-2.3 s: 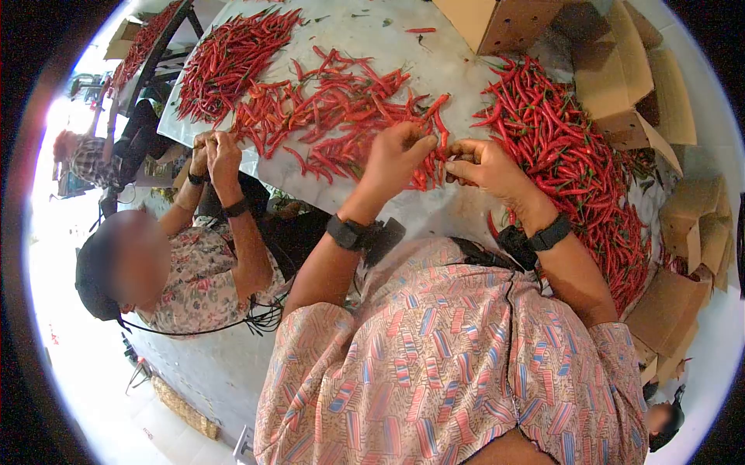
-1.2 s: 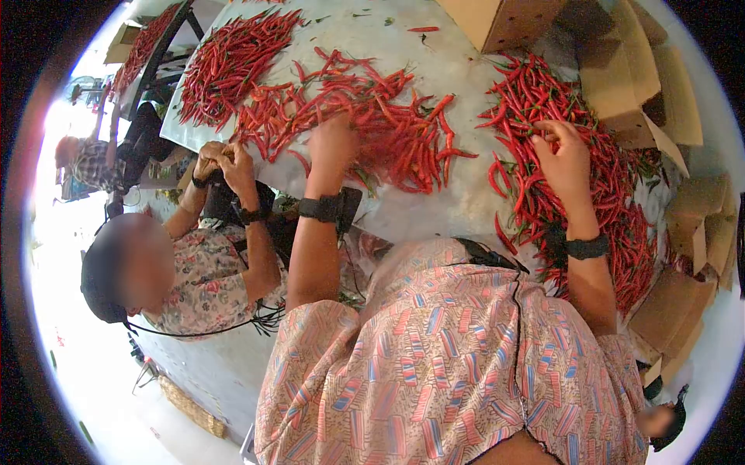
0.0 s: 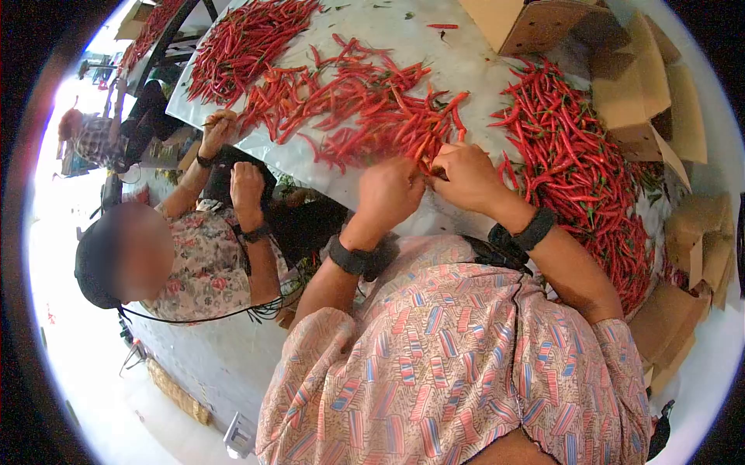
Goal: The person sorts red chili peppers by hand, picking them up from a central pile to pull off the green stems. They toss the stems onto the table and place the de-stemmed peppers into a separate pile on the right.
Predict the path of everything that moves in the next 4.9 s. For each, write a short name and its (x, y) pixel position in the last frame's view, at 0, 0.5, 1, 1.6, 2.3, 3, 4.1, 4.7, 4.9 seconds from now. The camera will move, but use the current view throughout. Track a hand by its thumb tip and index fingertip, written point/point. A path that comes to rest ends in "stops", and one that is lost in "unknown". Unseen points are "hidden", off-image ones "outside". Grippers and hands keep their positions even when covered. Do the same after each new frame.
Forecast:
left hand: (420, 178)/(413, 178) (361, 173)/(363, 166) (370, 156)/(373, 148) (455, 102)/(453, 94) (443, 144)/(435, 146) (418, 157)/(422, 172) (387, 170)/(385, 159) (385, 169)/(378, 162) (383, 168)/(374, 162)
right hand: (437, 179)/(439, 172) (440, 149)/(436, 126) (455, 164)/(452, 145) (451, 156)/(449, 140) (449, 159)/(442, 149) (431, 175)/(429, 170) (442, 161)/(438, 152) (462, 151)/(460, 154) (461, 153)/(460, 156)

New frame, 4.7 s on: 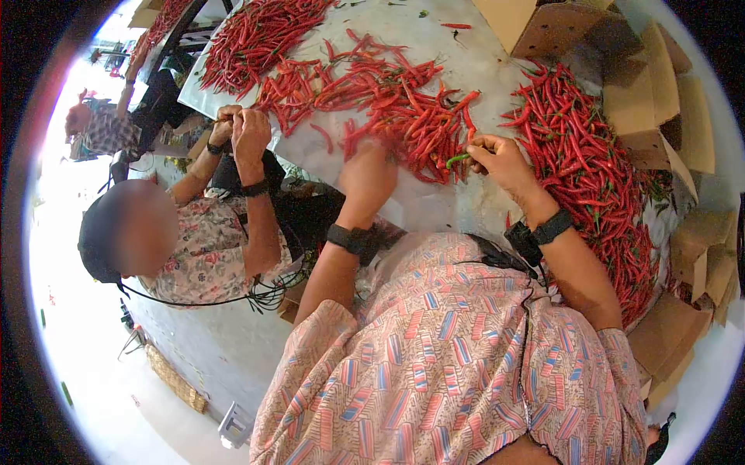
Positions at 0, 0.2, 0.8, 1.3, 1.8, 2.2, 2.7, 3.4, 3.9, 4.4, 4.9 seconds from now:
small green chili pepper: (456, 159) (457, 162) (451, 163) (450, 162) (441, 173) (430, 183) (431, 155) (440, 160) (446, 151) hidden hidden
left hand: (390, 164)/(383, 157) (388, 163)/(380, 157) (385, 155)/(381, 154) (424, 172)/(421, 165) (433, 171)/(431, 165) (424, 179)/(417, 176) (385, 187)/(379, 174) (371, 222)/(365, 221) (398, 115)/(393, 107) (407, 111)/(404, 106) (423, 75)/(420, 70)
right hand: (468, 149)/(466, 151) (468, 150)/(466, 154) (461, 149)/(459, 153) (459, 148)/(453, 148) (449, 158)/(442, 154) (438, 163)/(438, 161) (443, 143)/(445, 120) (453, 148)/(451, 142) (459, 148)/(456, 143) (470, 146)/(465, 133) (482, 148)/(477, 138)

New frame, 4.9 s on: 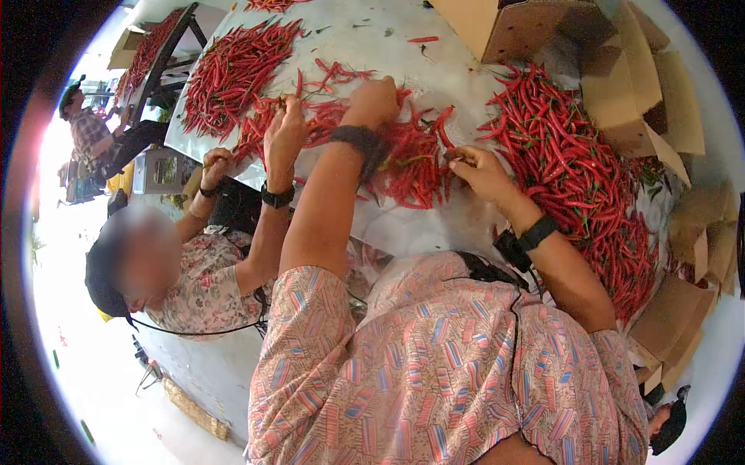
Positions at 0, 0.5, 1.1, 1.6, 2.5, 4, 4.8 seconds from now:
red chili pepper: hidden (379, 108) (429, 146) (516, 130) hidden hidden hidden
small red chili pepper: hidden hidden hidden hidden (461, 191) (516, 168) hidden
left hand: (389, 100)/(386, 95) (385, 122)/(377, 121) (412, 177)/(414, 175) (410, 166)/(417, 178) (452, 206)/(452, 216) (372, 120)/(368, 116) (403, 136)/(406, 137)
right hand: (449, 165)/(445, 155) (436, 166)/(434, 159) (427, 155)/(427, 148) (517, 140)/(516, 134) (465, 173)/(463, 174) (517, 177)/(519, 162) (424, 172)/(418, 165)

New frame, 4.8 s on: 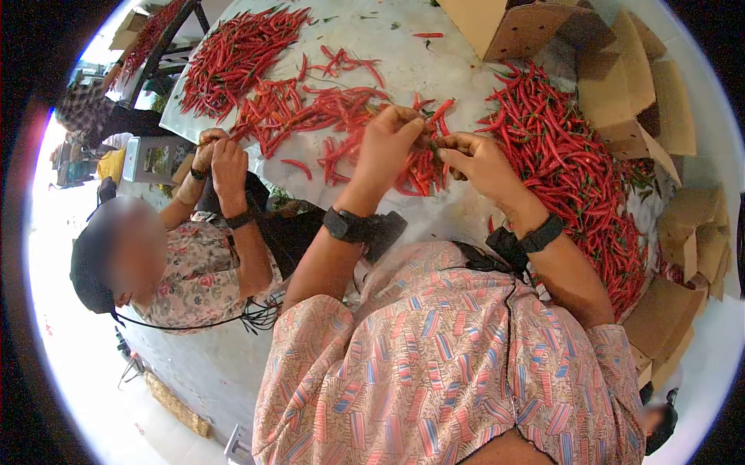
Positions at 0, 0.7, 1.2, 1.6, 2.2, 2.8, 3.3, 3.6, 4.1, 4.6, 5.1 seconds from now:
long red chili pepper: hidden hidden hidden hidden (383, 116) (410, 146) (428, 153) (443, 154) (554, 152) hidden hidden
left hand: (420, 118)/(421, 119) (423, 149)/(417, 144) (352, 158)/(351, 154) (343, 93)/(339, 93) (363, 107)/(364, 107) (393, 131)/(392, 133) (403, 136)/(402, 139) (409, 134)/(408, 138) (377, 96)/(381, 91) (370, 100)/(373, 93) (383, 118)/(389, 121)
right hand: (439, 154)/(433, 147) (429, 158)/(426, 161) (417, 147)/(416, 142) (436, 151)/(433, 147) (410, 142)/(406, 137) (421, 151)/(411, 158) (448, 163)/(442, 179) (469, 164)/(459, 174) (588, 160)/(577, 154) (516, 151)/(509, 146) (419, 146)/(423, 141)

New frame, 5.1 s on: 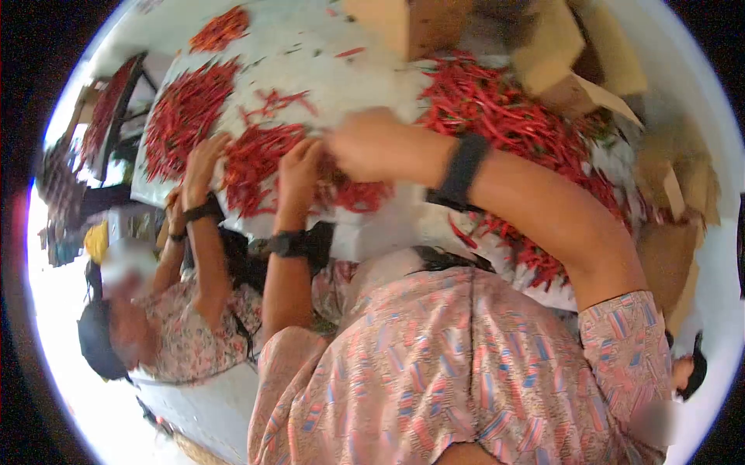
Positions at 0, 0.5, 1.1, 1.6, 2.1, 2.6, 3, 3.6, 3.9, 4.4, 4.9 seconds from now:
red chili pepper: hidden hidden hidden hidden hidden (335, 140) (379, 149) hidden hidden hidden hidden
left hand: (319, 145)/(327, 145) (320, 145)/(330, 149) (342, 143)/(344, 152) (345, 161)/(346, 168) (307, 137)/(307, 133) (326, 158)/(322, 150) (367, 175)/(365, 169) (298, 126)/(295, 125) (295, 128)/(293, 125) (350, 140)/(352, 141) (331, 109)/(324, 104)
right hand: (348, 163)/(352, 157) (177, 190)/(179, 176) (369, 169)/(375, 172) (389, 175)/(391, 179) (502, 105)/(485, 106) (389, 146)/(387, 146) (375, 149)/(377, 155) (537, 100)/(521, 99) (518, 97)/(505, 101) (372, 150)/(371, 151) (399, 150)/(394, 152)

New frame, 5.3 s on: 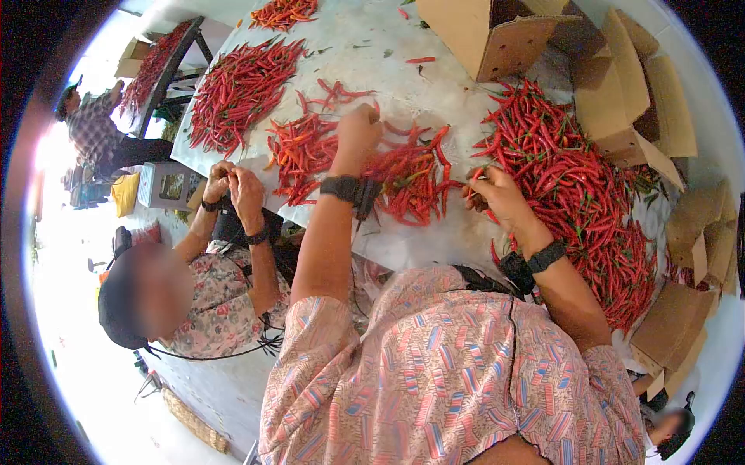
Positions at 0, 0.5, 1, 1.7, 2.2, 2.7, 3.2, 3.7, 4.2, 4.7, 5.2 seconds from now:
red chili pepper: (377, 110) (448, 168) (568, 155) hidden hidden hidden hidden hidden hidden hidden hidden
red chili pepper: hidden (354, 97) (362, 100) (372, 104) (408, 119) (461, 171) (463, 174) hidden hidden hidden hidden
left hand: (377, 122)/(371, 121) (441, 186)/(438, 179) (369, 106)/(370, 98) (358, 110)/(361, 103) (406, 133)/(400, 126) (449, 185)/(447, 172) (436, 181)/(435, 166) (428, 183)/(426, 173) (336, 108)/(333, 94) (336, 103)/(333, 99) (393, 163)/(403, 154)
right hand: (471, 179)/(469, 179) (451, 169)/(450, 176) (561, 149)/(563, 157) (567, 142)/(571, 136) (502, 164)/(501, 159) (472, 165)/(468, 165) (471, 171)/(468, 167) (464, 175)/(461, 169) (481, 180)/(480, 173) (479, 180)/(480, 173) (446, 172)/(442, 165)

